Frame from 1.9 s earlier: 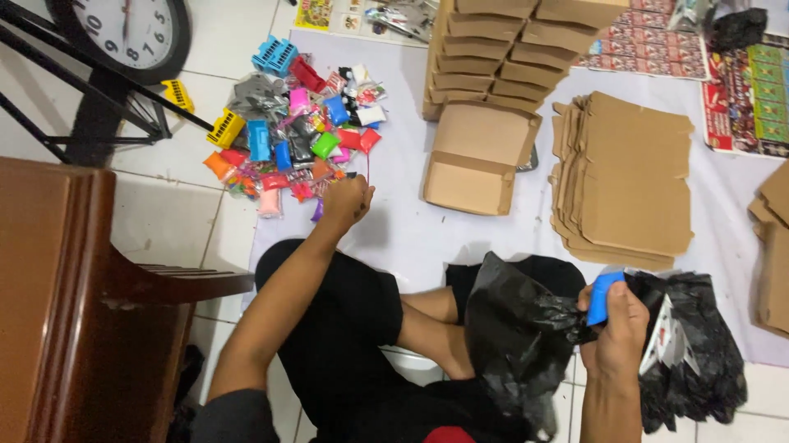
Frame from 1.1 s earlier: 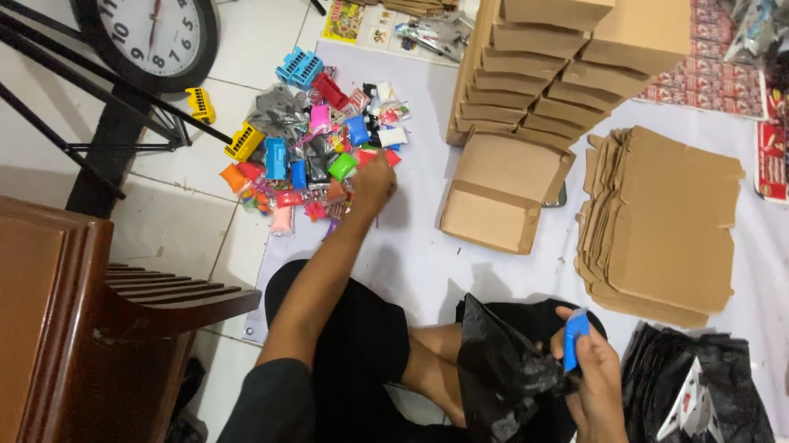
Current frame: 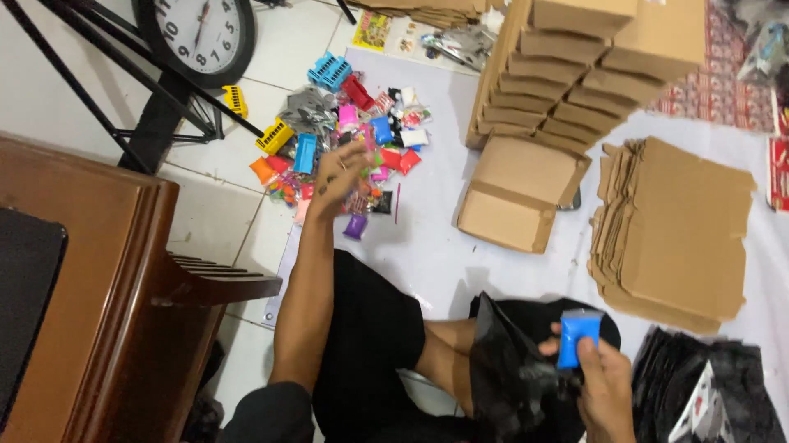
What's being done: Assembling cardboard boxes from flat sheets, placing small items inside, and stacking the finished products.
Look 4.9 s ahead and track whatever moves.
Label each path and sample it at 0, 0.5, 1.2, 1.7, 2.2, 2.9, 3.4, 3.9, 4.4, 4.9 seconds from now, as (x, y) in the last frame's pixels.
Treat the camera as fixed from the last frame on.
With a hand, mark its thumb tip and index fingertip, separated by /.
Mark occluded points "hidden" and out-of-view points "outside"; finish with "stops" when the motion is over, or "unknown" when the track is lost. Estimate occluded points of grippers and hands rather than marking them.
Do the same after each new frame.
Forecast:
blue clay packet: (578, 340) (586, 340) (590, 372) (585, 372) (584, 375) (561, 370) (572, 361) (568, 360) (588, 339) (612, 374)
black plastic bag: (520, 369) (518, 402) (555, 407) (558, 430) outside (553, 427) (518, 438) outside outside outside
pink plastic sculpting tool: (364, 166) (499, 313) (563, 387) (574, 393) (576, 389) (570, 391) (566, 392) (595, 410) (603, 408) (596, 398)
left hand: (373, 160)/(373, 149) (500, 333)/(508, 318) (553, 401)/(548, 398) (572, 401)/(568, 396) (575, 396)/(562, 399) (549, 379)/(538, 397) (573, 399)/(567, 413) (600, 417)/(595, 436) (611, 419)/(598, 425) (600, 403)/(581, 411)
right hand: (585, 342)/(557, 340) (610, 344)/(564, 326) (581, 385)/(591, 337) (573, 393)/(585, 337) (582, 397)/(575, 335) (570, 392)/(557, 334) (597, 363)/(567, 345) (620, 396)/(556, 369) (584, 366)/(574, 331) (601, 393)/(572, 368)

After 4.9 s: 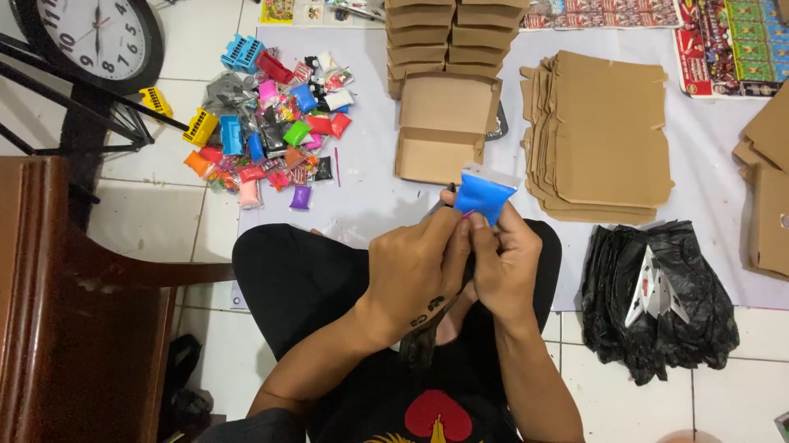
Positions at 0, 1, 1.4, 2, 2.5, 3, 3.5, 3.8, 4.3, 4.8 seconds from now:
blue clay packet: (483, 197) (520, 192) (488, 231) (468, 227) (463, 228) (458, 226) (457, 230) (455, 226) (453, 225) (490, 217)
black plastic bag: (432, 326) (457, 281) (448, 284) (440, 293) (436, 293) (433, 297) (423, 290) (427, 291) (427, 289) (433, 282)
pink plastic sculpting tool: (467, 215) (458, 221) (442, 220) (419, 219) (416, 213) (417, 220) (415, 220) (411, 219) (409, 218) (377, 208)
left hand: (467, 216)/(461, 233) (451, 224)/(444, 235) (457, 225)/(467, 206) (463, 208)/(468, 217) (462, 200)/(464, 211) (465, 207)/(463, 224) (460, 213)/(458, 224) (457, 210)/(458, 221) (455, 208)/(453, 223) (369, 175)/(379, 175)
right hand: (474, 213)/(455, 206) (523, 211)/(506, 197) (482, 233)/(479, 241) (462, 236)/(459, 253) (467, 234)/(456, 249) (475, 229)/(457, 229) (459, 233)/(446, 236) (455, 231)/(445, 232) (453, 230)/(449, 230) (501, 218)/(488, 217)

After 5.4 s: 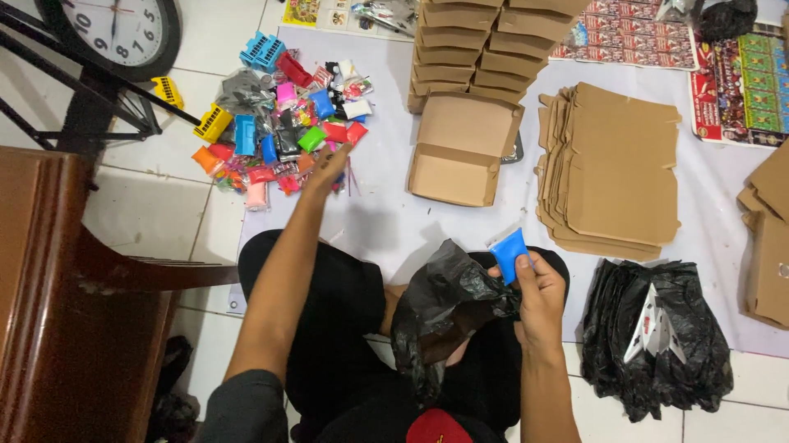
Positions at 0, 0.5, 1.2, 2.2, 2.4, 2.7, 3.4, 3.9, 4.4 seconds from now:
blue clay packet: (509, 253) (487, 238) (475, 247) (472, 289) (472, 293) (502, 293) (505, 276) (507, 262) (529, 269)
black plastic bag: (444, 308) (433, 305) (482, 330) (500, 302) (508, 298) (494, 294) (486, 283) (492, 267) (512, 266)
pink plastic sculpting tool: (353, 177) (353, 177) (353, 177) (353, 177) (353, 177) (353, 177) (348, 174) (394, 201) (507, 269)
left hand: (347, 145)/(328, 148) (354, 159)/(356, 164) (468, 232)/(459, 276) (493, 293)/(480, 293) (500, 304)/(493, 293) (321, 167)/(326, 168) (356, 195)/(350, 187) (346, 200)/(346, 204) (456, 278)/(452, 268)
right hand: (525, 255)/(510, 256) (490, 255)/(485, 240) (505, 299)/(510, 256) (525, 266)/(514, 251) (556, 262)/(542, 242) (549, 266)/(550, 232) (536, 260)/(540, 229) (559, 261)/(568, 223) (579, 263)/(558, 227)

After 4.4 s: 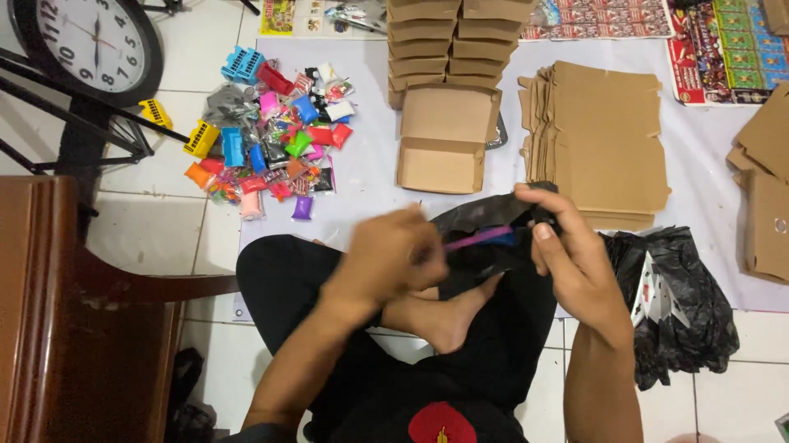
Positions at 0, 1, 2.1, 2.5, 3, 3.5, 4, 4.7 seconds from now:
blue clay packet: (499, 237) (530, 238) hidden hidden hidden hidden hidden hidden
black plastic bag: (483, 236) (531, 240) (512, 282) (463, 304) (441, 272) (443, 249) (450, 266) (462, 274)
left hand: (435, 256)/(430, 247) (469, 300)/(475, 271) (500, 248)/(492, 244) (468, 249)/(437, 258) (427, 257)/(437, 232) (435, 236)/(436, 197) (445, 238)/(460, 232) (442, 245)/(452, 235)
right hand: (545, 226)/(522, 194) (642, 236)/(657, 201) (565, 242)/(592, 208) (461, 226)/(444, 217) (465, 247)/(457, 204) (471, 221)/(464, 207) (493, 239)/(469, 199) (486, 277)/(478, 216)

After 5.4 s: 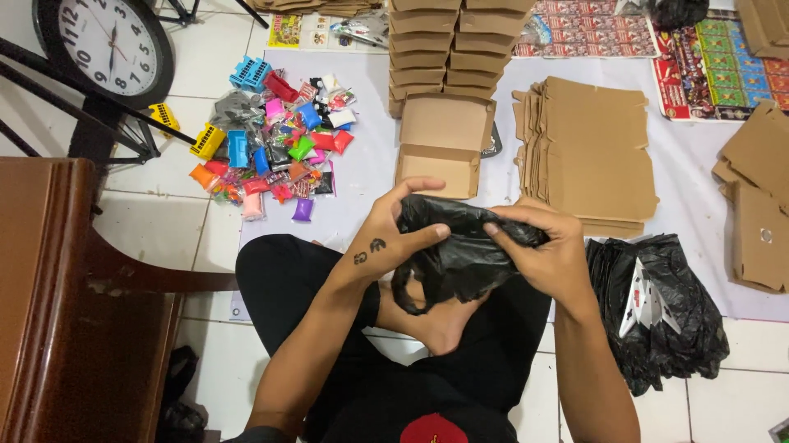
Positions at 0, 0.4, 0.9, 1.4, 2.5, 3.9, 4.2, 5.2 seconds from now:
black plastic bag: (459, 249) (461, 242) (459, 246) (454, 247) (459, 236) (463, 219) (460, 215) (472, 199)
left hand: (446, 233)/(441, 186) (445, 228)/(442, 202) (446, 231)/(455, 212) (437, 222)/(450, 213) (425, 215)/(434, 198) (451, 221)/(455, 178) (441, 209)/(439, 183) (468, 212)/(455, 183)
right hand: (486, 229)/(484, 213) (504, 223)/(505, 215) (497, 225)/(498, 217) (492, 232)/(492, 223) (555, 200)/(556, 175) (476, 225)/(474, 211) (483, 235)/(473, 205) (492, 200)/(470, 184)

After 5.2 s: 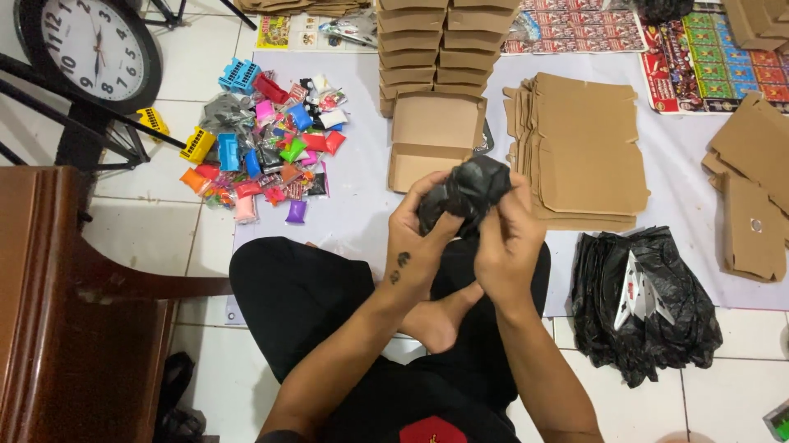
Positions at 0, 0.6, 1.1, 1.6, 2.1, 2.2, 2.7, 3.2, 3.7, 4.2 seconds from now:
black plastic bag: (466, 194) (466, 185) (433, 173) (424, 173) (415, 177) (416, 175) (422, 175) (425, 176) (415, 195) (378, 220)
open cardboard clamshell box: (434, 144) (434, 144) (434, 144) (434, 144) (434, 144) (434, 144) (434, 144) (428, 150) (416, 165) (369, 188)
left hand: (462, 207)/(449, 179) (459, 192)/(472, 199) (432, 168)/(442, 188) (426, 164)/(424, 181) (379, 179)/(376, 163) (383, 176)/(379, 158) (413, 177)/(415, 167) (398, 147)/(379, 134) (368, 161)/(375, 159) (325, 185)/(322, 183)
right hand: (485, 195)/(464, 180) (483, 188)/(463, 192) (452, 175)/(449, 162) (431, 183)/(425, 162) (425, 184)/(423, 157) (424, 184)/(422, 157) (430, 170)/(422, 160) (459, 192)/(465, 183) (466, 210)/(466, 196) (490, 229)/(492, 220)

